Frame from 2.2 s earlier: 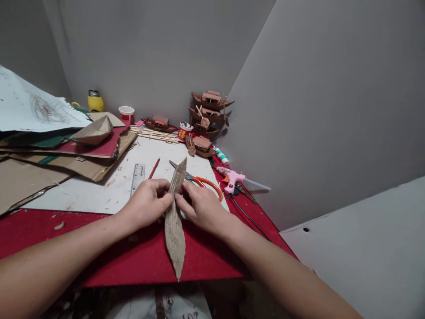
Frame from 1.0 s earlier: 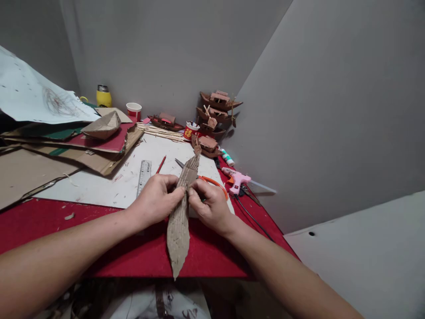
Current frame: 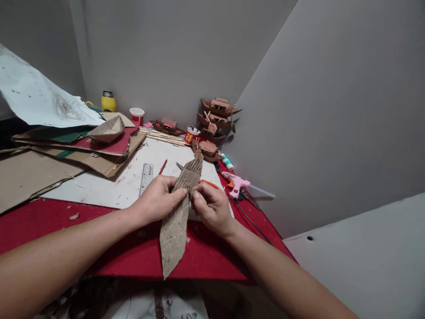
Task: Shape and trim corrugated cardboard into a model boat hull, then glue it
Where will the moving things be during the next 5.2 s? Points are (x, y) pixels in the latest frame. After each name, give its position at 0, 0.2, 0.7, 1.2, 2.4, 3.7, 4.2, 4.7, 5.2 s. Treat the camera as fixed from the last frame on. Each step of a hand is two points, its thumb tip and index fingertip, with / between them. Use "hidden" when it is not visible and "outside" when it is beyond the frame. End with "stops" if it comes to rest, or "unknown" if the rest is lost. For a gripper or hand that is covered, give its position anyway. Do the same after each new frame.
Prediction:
pointed corrugated cardboard strip: (179, 213) (168, 200) (177, 205) (179, 212) (175, 211) (178, 208) (177, 198) (175, 203) (176, 206)
curled brown paper scrap: hidden (200, 203) (178, 219) (151, 239) stops
left hand: (189, 192)/(191, 197) (178, 180)/(178, 183) (185, 184)/(184, 189) (189, 189)/(191, 194) (188, 188)/(188, 190) (191, 189)/(190, 190) (188, 180)/(186, 179) (192, 194)/(192, 183) (194, 196)/(193, 186)
right hand: (194, 193)/(195, 203) (201, 206)/(200, 213) (201, 219)/(191, 225) (194, 188)/(192, 191) (186, 194)/(182, 193) (190, 193)/(191, 204) (195, 187)/(197, 177) (190, 190)/(189, 185) (191, 191)/(187, 187)

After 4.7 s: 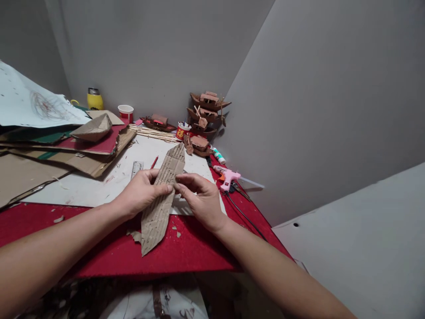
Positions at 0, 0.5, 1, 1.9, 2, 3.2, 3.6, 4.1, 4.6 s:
pointed corrugated cardboard strip: (162, 199) (163, 203) (162, 211) (162, 202) (163, 202) (156, 182) (122, 140) (131, 150) (143, 163)
curled brown paper scrap: (137, 237) (137, 237) (137, 237) (137, 237) (137, 237) (137, 237) (128, 231) hidden hidden
left hand: (178, 190)/(179, 179) (180, 191)/(180, 182) (179, 199)/(182, 191) (178, 192)/(181, 185) (179, 194)/(181, 187) (168, 172)/(167, 172) (129, 136)/(131, 131) (139, 146)/(140, 143) (152, 157)/(151, 155)
right hand: (177, 186)/(176, 181) (178, 186)/(173, 183) (178, 189)/(174, 191) (179, 189)/(175, 189) (180, 188)/(176, 188) (177, 203)/(169, 196) (131, 281)/(132, 219) (128, 305)/(125, 239) outside

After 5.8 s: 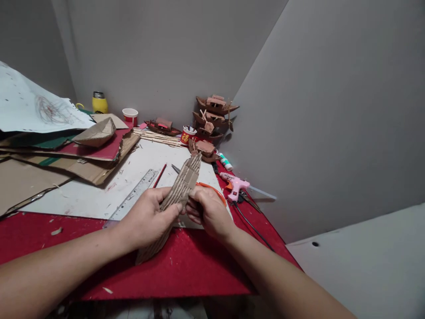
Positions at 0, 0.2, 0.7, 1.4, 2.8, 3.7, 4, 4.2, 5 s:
pointed corrugated cardboard strip: (173, 203) (172, 204) (170, 211) (166, 206) (166, 209) (165, 206) (165, 210) (165, 212) (166, 201)
left hand: (185, 207)/(197, 206) (185, 208)/(197, 206) (187, 207)/(190, 203) (184, 199)/(183, 192) (184, 203)/(183, 200) (182, 199)/(182, 196) (182, 204)/(182, 203) (184, 205)/(184, 204) (183, 200)/(182, 191)
right hand: (188, 197)/(200, 206) (189, 198)/(200, 206) (188, 201)/(194, 206) (185, 196)/(179, 186) (185, 195)/(181, 195) (186, 195)/(184, 186) (189, 193)/(186, 195) (188, 194)/(185, 198) (185, 196)/(182, 188)

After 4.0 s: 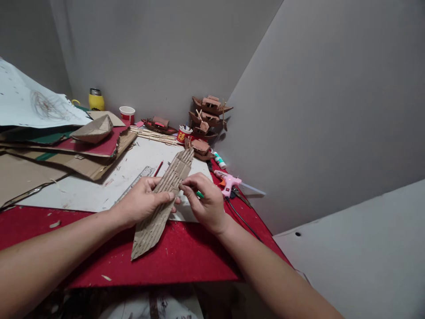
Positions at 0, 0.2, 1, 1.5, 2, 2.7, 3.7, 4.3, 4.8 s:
pointed corrugated cardboard strip: (162, 203) (162, 205) (163, 194) (162, 203) (162, 197) (159, 195) (160, 205) (162, 198) (163, 197)
left hand: (178, 196)/(178, 196) (180, 197)/(179, 197) (178, 192)/(178, 185) (181, 198)/(181, 191) (176, 190)/(174, 191) (173, 179)/(172, 183) (177, 199)/(181, 195) (178, 192)/(179, 191) (180, 196)/(178, 195)
right hand: (184, 187)/(181, 188) (183, 188)/(180, 191) (181, 190)/(178, 182) (180, 189)/(177, 192) (177, 195)/(174, 197) (175, 211)/(170, 202) (177, 193)/(172, 193) (181, 192)/(179, 196) (181, 189)/(177, 190)

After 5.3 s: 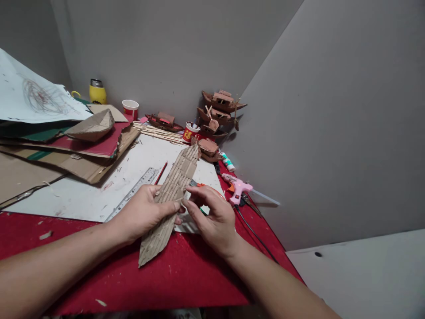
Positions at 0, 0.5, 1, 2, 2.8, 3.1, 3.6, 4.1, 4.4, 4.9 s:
pointed corrugated cardboard strip: (169, 204) (166, 209) (168, 209) (166, 196) (168, 207) (168, 208) (172, 201) (167, 189) (169, 195) (170, 201)
left hand: (187, 205)/(184, 202) (187, 212)/(186, 208) (188, 211)/(184, 208) (185, 204)/(181, 200) (181, 214)/(181, 211) (179, 216)/(180, 214) (186, 209)/(183, 210) (179, 197)/(177, 193) (183, 207)/(182, 202) (185, 210)/(183, 205)
right hand: (187, 203)/(183, 194) (182, 203)/(179, 197) (183, 204)/(182, 207) (184, 208)/(181, 198) (181, 205)/(178, 204) (181, 205)/(177, 208) (188, 201)/(186, 206) (185, 210)/(185, 212) (185, 200)/(182, 196) (184, 200)/(181, 205)

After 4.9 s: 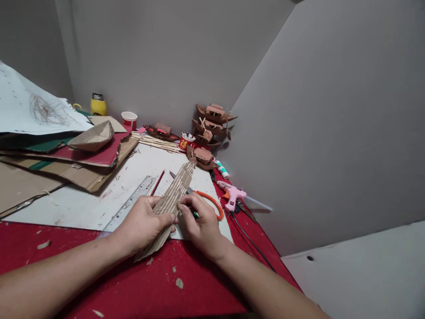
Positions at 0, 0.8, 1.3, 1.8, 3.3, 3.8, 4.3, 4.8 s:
pointed corrugated cardboard strip: (167, 208) (169, 204) (167, 209) (167, 188) (173, 195) stops
left hand: (182, 217)/(180, 212) (180, 216)/(179, 213) (178, 217)/(180, 215) (176, 202)/(177, 202) (184, 207)/(183, 199) (184, 211)/(183, 208) (182, 205)/(178, 203) (183, 204)/(184, 200)
right hand: (181, 207)/(178, 212) (182, 208)/(177, 207) (179, 208)/(175, 211) (184, 205)/(182, 213) (186, 201)/(189, 207) (186, 204)/(182, 204) (182, 207)/(179, 212) (177, 208)/(179, 218)

